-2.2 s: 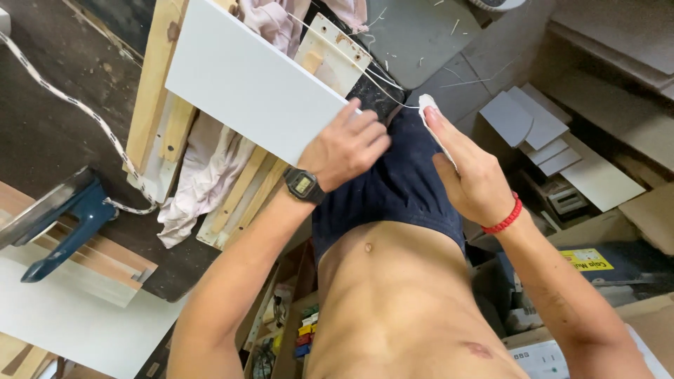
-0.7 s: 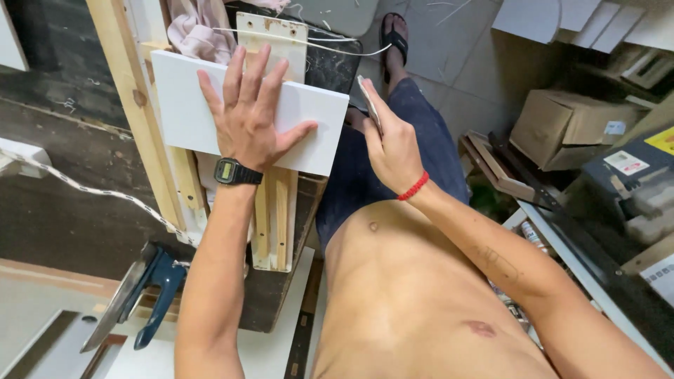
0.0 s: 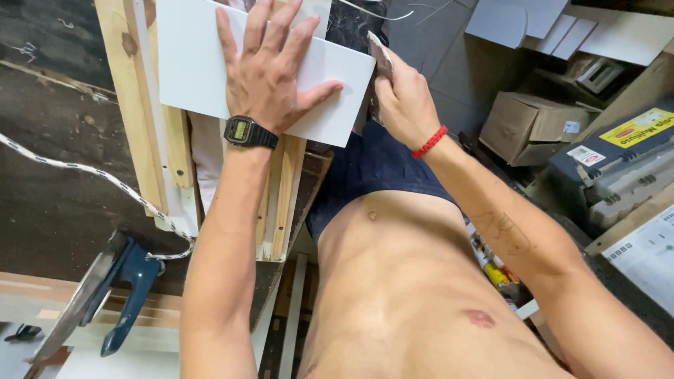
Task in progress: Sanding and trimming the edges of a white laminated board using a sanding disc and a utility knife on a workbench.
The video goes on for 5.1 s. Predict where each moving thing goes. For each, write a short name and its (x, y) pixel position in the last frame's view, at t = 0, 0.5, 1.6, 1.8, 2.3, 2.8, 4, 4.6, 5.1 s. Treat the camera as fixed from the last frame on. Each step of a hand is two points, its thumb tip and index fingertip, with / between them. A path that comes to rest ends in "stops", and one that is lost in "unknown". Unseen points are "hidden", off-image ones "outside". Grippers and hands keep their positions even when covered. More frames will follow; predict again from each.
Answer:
white laminated board: (263, 72) (266, 69) (276, 64) (279, 63) (280, 63) (276, 63) (277, 71) (284, 69) (277, 70)
round sanding disc: (379, 72) (384, 79) (394, 107) (407, 63) (386, 63) (381, 66) (391, 33) (470, 68) outside
left hand: (349, 80)/(315, 14) (350, 80)/(317, 14) (353, 79)/(320, 12) (353, 81)/(321, 13) (354, 80)/(320, 12) (352, 81)/(318, 20) (352, 78)/(314, 18) (374, 89)/(328, 20) (388, 67)/(356, 63)
right hand: (386, 77)/(368, 58) (390, 80)/(382, 86) (408, 115)/(393, 77) (406, 91)/(410, 37) (384, 100)/(396, 41) (380, 97)/(382, 49) (412, 71)/(382, 29) (480, 80)/(451, 47) outside

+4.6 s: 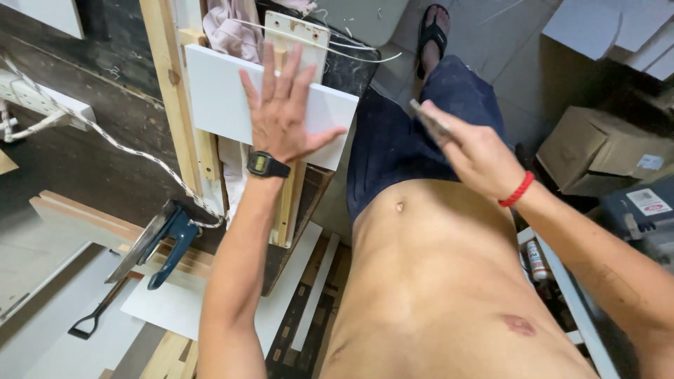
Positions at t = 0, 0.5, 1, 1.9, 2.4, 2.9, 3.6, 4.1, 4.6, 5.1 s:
white laminated board: (271, 107) (269, 105) (262, 114) (255, 117) (251, 117) (257, 113) (254, 114) (257, 117) (243, 117) (270, 101)
round sanding disc: (433, 124) (467, 57) (424, 96) (349, 79) (363, 77) (401, 83) (322, 78) (286, 71) (397, 117) (402, 120)
left hand: (350, 128)/(316, 64) (368, 108)/(345, 98) (345, 84)/(342, 84) (253, 61)/(210, 37) (252, 62)/(212, 38) (257, 64)/(210, 34) (254, 58)/(204, 37) (221, 64)/(203, 36) (352, 121)/(308, 81) (247, 100)/(200, 89)
right hand: (443, 136)/(417, 103) (482, 68)/(450, 32) (439, 107)/(411, 80) (357, 108)/(319, 97) (370, 111)/(333, 101) (411, 112)/(372, 101) (333, 108)/(298, 97) (293, 99)/(260, 84) (420, 144)/(385, 115) (424, 142)/(390, 114)

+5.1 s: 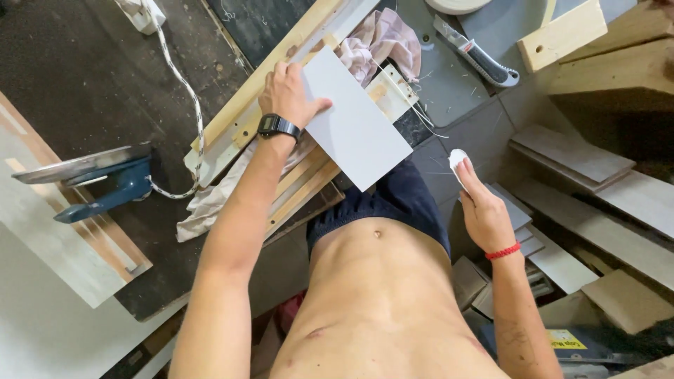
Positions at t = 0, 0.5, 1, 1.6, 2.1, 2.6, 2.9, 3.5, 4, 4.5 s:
white laminated board: (348, 118) (346, 120) (393, 154) (363, 121) (352, 159) (308, 200) (318, 200) (329, 115) (359, 104) (348, 102)
round sanding disc: (460, 171) (417, 176) (439, 172) (460, 182) (436, 204) (373, 242) (398, 231) (451, 220) (452, 185) (410, 146)
left hand: (329, 107)/(300, 77) (318, 111)/(311, 114) (366, 178)/(340, 173) (332, 63)/(343, 68) (352, 83)/(363, 109) (291, 136)/(318, 146) (319, 137)/(331, 153) (377, 79)/(350, 84) (384, 113)/(376, 68) (374, 151)/(372, 77)
right hand: (463, 193)/(458, 162) (422, 172)/(420, 149) (452, 169)/(446, 152) (468, 182)/(465, 165) (424, 170)/(435, 88) (350, 233)/(335, 171) (388, 227)/(382, 156) (444, 205)/(451, 186) (465, 184)/(461, 175) (407, 156)/(403, 142)

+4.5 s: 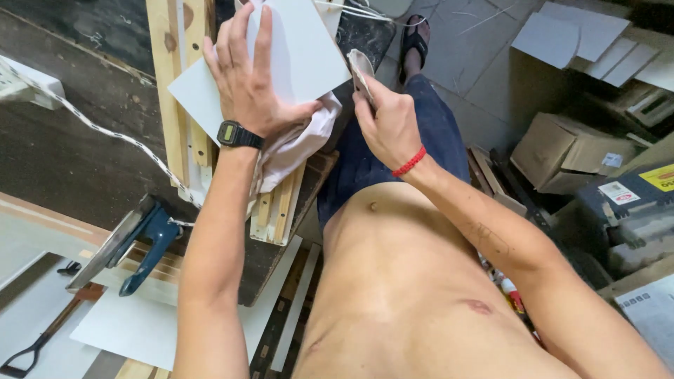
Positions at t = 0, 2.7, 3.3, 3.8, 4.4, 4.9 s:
white laminated board: (261, 65) (271, 89) (279, 88) (267, 87) (250, 85) (254, 70)
round sanding disc: (362, 78) (365, 100) (366, 102) (361, 107) (457, 73) (482, 10)
left hand: (331, 99)/(265, 14) (323, 122)/(268, 76) (305, 157)/(254, 120) unknown
right hand: (363, 94)/(351, 77) (359, 86)/(364, 99) (363, 88)/(371, 100) (359, 89)/(368, 104) (466, 74)/(458, 75) (507, 4)/(502, 7)

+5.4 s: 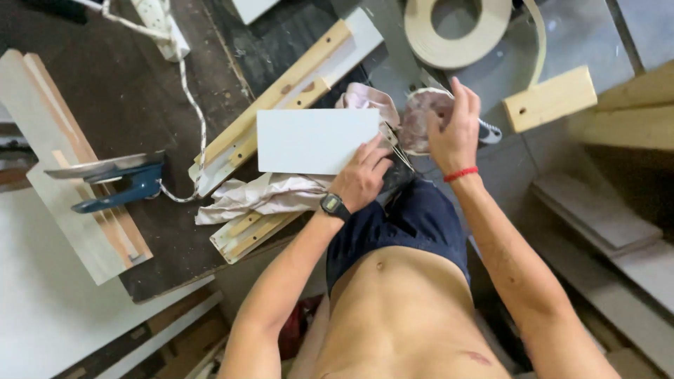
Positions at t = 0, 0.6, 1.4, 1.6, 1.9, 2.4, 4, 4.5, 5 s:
white laminated board: (318, 141) (326, 135) (298, 186) (349, 199) (483, 214) outside outside outside hidden
left hand: (382, 171)/(389, 165) (262, 209)/(259, 199) (305, 225)/(321, 191) (341, 225)/(343, 208) (467, 232)/(467, 200) (641, 224)/(635, 224) unknown
right hand: (432, 118)/(451, 83) (370, 159)/(373, 158) (342, 252)/(341, 237) (383, 263)/(378, 247) (524, 290)/(505, 260) outside/(661, 240) outside outside unknown

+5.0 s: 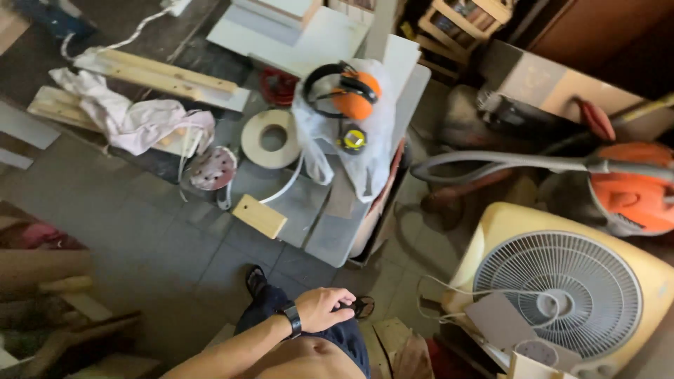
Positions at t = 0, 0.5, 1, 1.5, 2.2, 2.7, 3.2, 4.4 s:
white laminated board: (279, 7) (279, 7) (279, 7) (283, 27) (287, 33) (146, 181) (174, 218) (212, 186)
grey and black utility knife: (224, 196) (224, 196) (224, 196) (224, 196) (224, 196) (224, 196) (224, 196) (223, 251)
left hand: (354, 311)/(356, 300) (172, 334)/(181, 314) (117, 318)/(129, 304) (74, 241)/(90, 244) (42, 195)/(60, 198) (46, 176)/(82, 168) (101, 196)/(126, 188) (148, 176)/(158, 162)

